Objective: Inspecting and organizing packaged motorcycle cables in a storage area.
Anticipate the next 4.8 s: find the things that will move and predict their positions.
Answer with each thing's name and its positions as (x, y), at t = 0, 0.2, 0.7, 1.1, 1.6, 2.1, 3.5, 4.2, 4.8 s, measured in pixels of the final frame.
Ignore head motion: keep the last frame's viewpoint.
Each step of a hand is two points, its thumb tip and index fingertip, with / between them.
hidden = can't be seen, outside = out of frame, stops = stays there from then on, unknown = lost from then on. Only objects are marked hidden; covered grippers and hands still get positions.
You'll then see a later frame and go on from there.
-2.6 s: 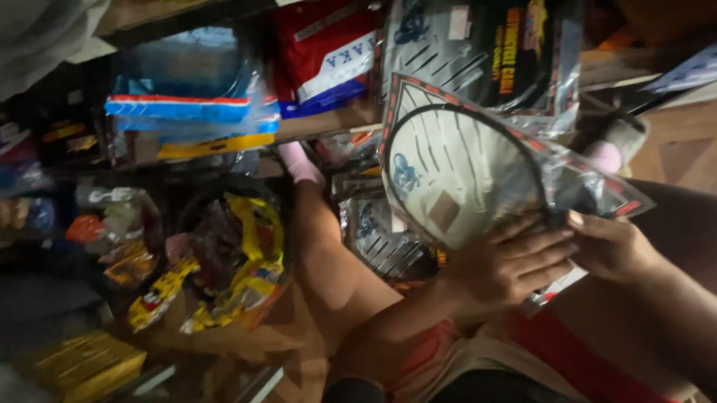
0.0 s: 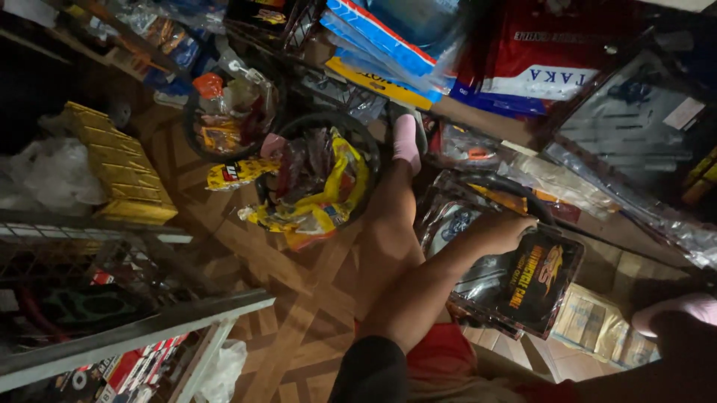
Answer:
motorcycle cable packet: (504, 266) (506, 266) (503, 239) stops
motorcycle cable packet: hidden hidden (611, 223) (628, 211) (600, 253) (566, 273) (571, 246) (589, 266) (569, 282)
left hand: (524, 233)/(533, 227) (524, 230)/(534, 223) (518, 171)/(536, 183) (517, 207)/(519, 197) (491, 193)/(484, 177) (556, 201)/(550, 167) (650, 297)/(677, 267) (620, 252)/(660, 219) (623, 248)/(644, 210)

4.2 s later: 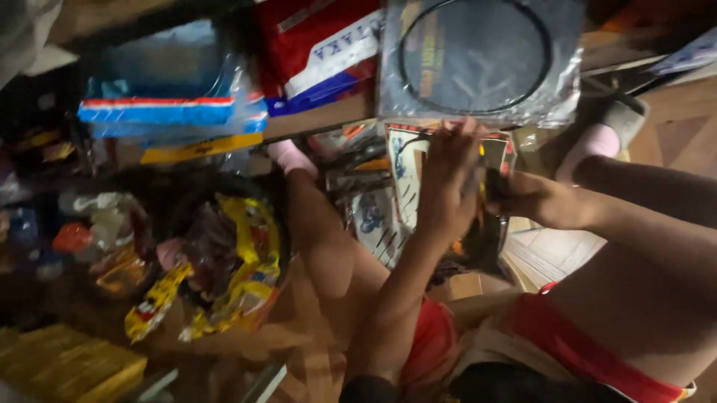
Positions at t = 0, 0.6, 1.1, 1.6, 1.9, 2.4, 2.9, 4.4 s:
motorcycle cable packet: (465, 196) (454, 223) (471, 170) (457, 185) (439, 169) (434, 193) (441, 129) (470, 171)
left hand: (477, 169)/(482, 128) (477, 166)/(468, 125) (535, 242)/(557, 225) (389, 173)/(374, 143) (466, 192)/(444, 150) (368, 162)/(356, 147) (340, 180)/(334, 165) (405, 164)/(389, 139)
right hand: (500, 212)/(492, 210) (479, 215)/(468, 202) (527, 145)/(520, 144) unknown

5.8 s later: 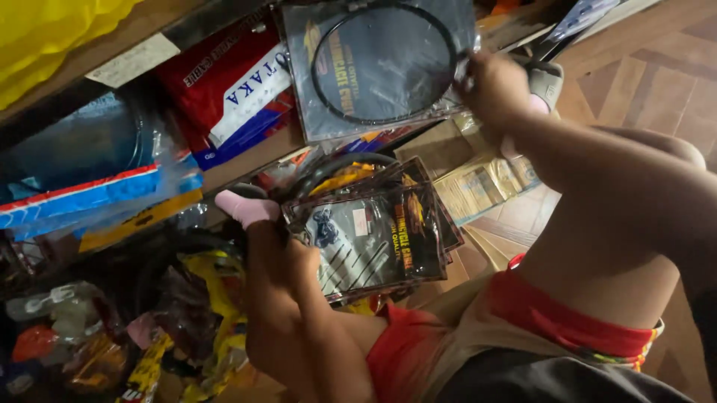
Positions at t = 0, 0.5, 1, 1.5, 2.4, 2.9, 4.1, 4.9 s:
motorcycle cable packet: (372, 241) (374, 235) (364, 244) (296, 292) stops
motorcycle cable packet: (383, 65) (396, 60) (396, 85) (385, 201) (394, 235) (412, 256) (405, 178) (425, 174)
left hand: (317, 230)/(312, 221) (311, 229)/(301, 220) (318, 211)/(314, 202) (308, 242)/(295, 210) (300, 207)/(279, 197) (404, 217)/(395, 188) (342, 197)/(331, 177) (371, 200)/(338, 179)
right hand: (454, 92)/(456, 75) (478, 52)/(486, 56) (520, 122)/(491, 60) (470, 167)/(459, 162) (426, 213)/(400, 189) (441, 231)/(434, 230) (453, 188)/(432, 169) (474, 174)/(449, 154)

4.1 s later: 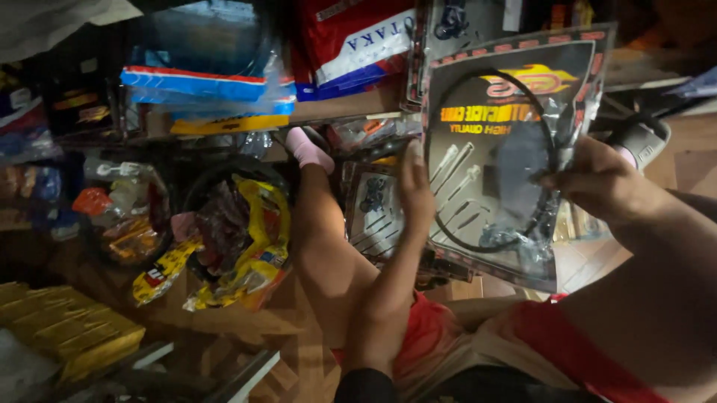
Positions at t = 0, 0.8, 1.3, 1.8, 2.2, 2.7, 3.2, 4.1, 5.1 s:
motorcycle cable packet: (504, 157) (529, 157) (487, 163) (481, 181) (472, 175) (475, 202) (507, 182) (568, 132) (485, 168)
left hand: (423, 161)/(418, 140) (450, 172)/(425, 143) (398, 165)/(372, 139) (420, 162)/(390, 125) (479, 205)/(480, 169) (471, 193)/(484, 160) (435, 160)/(430, 126) (498, 217)/(514, 198) (497, 215)/(510, 186)
right hand: (544, 184)/(527, 161) (573, 176)/(554, 150) (535, 196)/(520, 182) (528, 216)/(502, 194) (502, 217)/(478, 172) (501, 218)/(483, 195) (549, 200)/(530, 188) (636, 131)/(633, 114) (534, 193)/(519, 183)

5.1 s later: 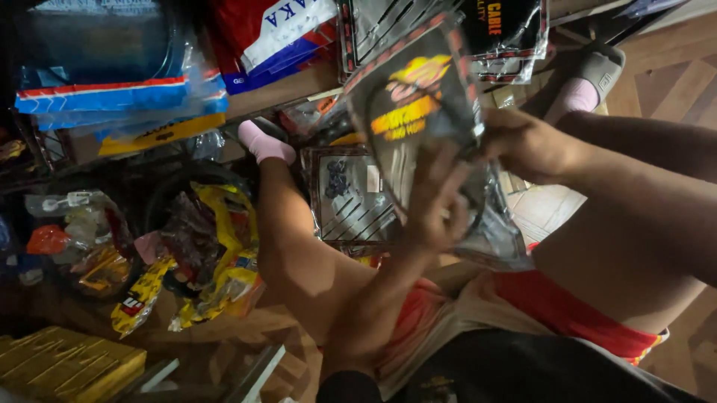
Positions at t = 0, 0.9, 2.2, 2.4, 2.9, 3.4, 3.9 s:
motorcycle cable packet: (431, 146) (455, 145) (396, 198) (400, 191) (388, 196) (339, 281) (339, 281)
motorcycle cable packet: (443, 17) (443, 17) (448, 35) (448, 34) (452, 8) (426, 43) (385, 140)
left hand: (454, 192)/(460, 160) (510, 245)/(510, 232) (374, 196)/(376, 169) (371, 178)/(383, 157) (383, 157)/(391, 147) (371, 139)/(366, 123) (355, 203)/(355, 181)
right hand: (490, 159)/(474, 152) (519, 176)/(503, 167) (499, 79)/(500, 48) (497, 64)/(488, 33) (500, 61)/(498, 48) (530, 68)/(541, 23) (477, 125)/(470, 121)

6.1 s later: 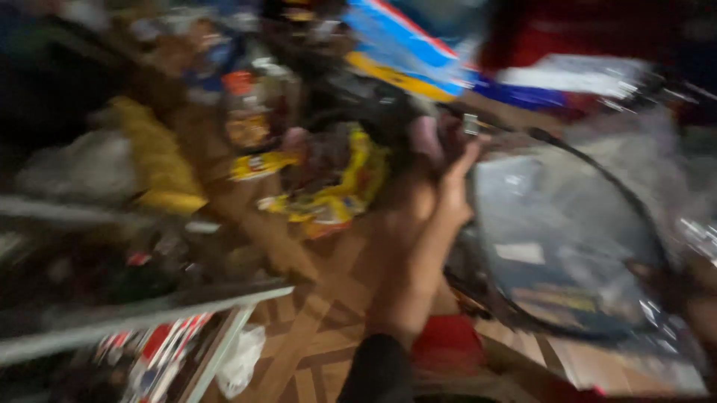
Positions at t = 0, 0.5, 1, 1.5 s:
motorcycle cable packet: (583, 235) (582, 249) (590, 239) (604, 230)
left hand: (474, 147)/(492, 139) (473, 156)/(476, 131) (466, 157)/(481, 155) (486, 176)/(480, 165)
right hand: (657, 284)/(661, 274) (635, 291)/(630, 282) (651, 286)/(647, 271) (680, 302)/(670, 285)

